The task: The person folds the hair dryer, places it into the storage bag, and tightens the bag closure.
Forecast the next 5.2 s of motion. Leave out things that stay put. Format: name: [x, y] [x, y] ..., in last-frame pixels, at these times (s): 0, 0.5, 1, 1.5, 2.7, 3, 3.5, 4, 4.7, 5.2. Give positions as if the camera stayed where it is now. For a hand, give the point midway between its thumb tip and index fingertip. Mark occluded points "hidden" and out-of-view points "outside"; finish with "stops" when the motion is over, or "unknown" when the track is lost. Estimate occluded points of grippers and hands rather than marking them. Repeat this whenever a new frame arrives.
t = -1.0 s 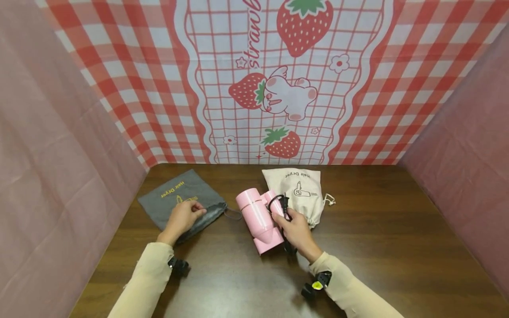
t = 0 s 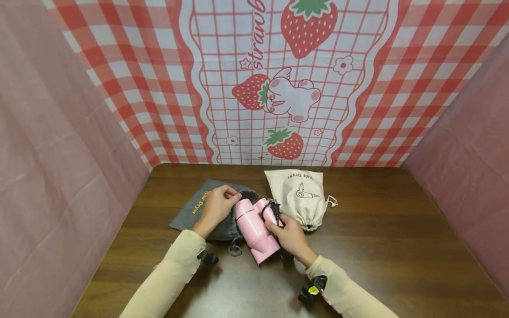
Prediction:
gray drawstring bag: [212, 211] [214, 212] [215, 211] [222, 206] [229, 201] [228, 201] [231, 201] [236, 197] [236, 204] [236, 205]
left hand: [244, 195] [251, 200] [256, 200] [261, 197] [250, 211] [251, 209] [254, 213] [260, 211] [259, 215] [256, 217]
right hand: [274, 223] [272, 228] [269, 228] [265, 224] [272, 223] [270, 228] [270, 217] [262, 213] [254, 222] [264, 229]

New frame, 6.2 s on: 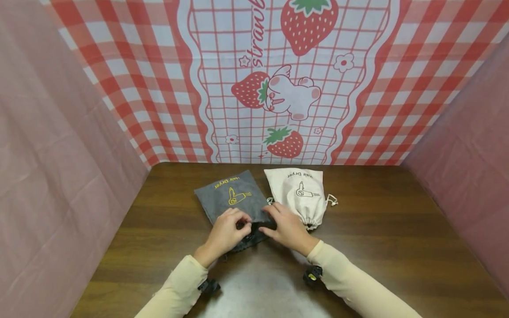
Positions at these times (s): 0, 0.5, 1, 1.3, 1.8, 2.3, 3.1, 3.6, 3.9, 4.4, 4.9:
left hand: [255, 224] [249, 223] [237, 223] [231, 227] [231, 225] [234, 225] [224, 240] [211, 243] [217, 235] [201, 220] [211, 200]
right hand: [266, 218] [273, 212] [278, 206] [279, 204] [272, 208] [271, 207] [281, 226] [285, 232] [281, 220] [308, 207] [288, 197]

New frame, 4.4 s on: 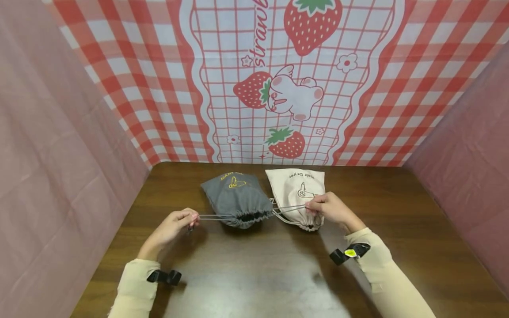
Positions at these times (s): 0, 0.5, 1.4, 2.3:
left hand: [202, 221] [213, 201] [206, 196] unknown
right hand: [310, 208] [289, 198] [299, 203] unknown

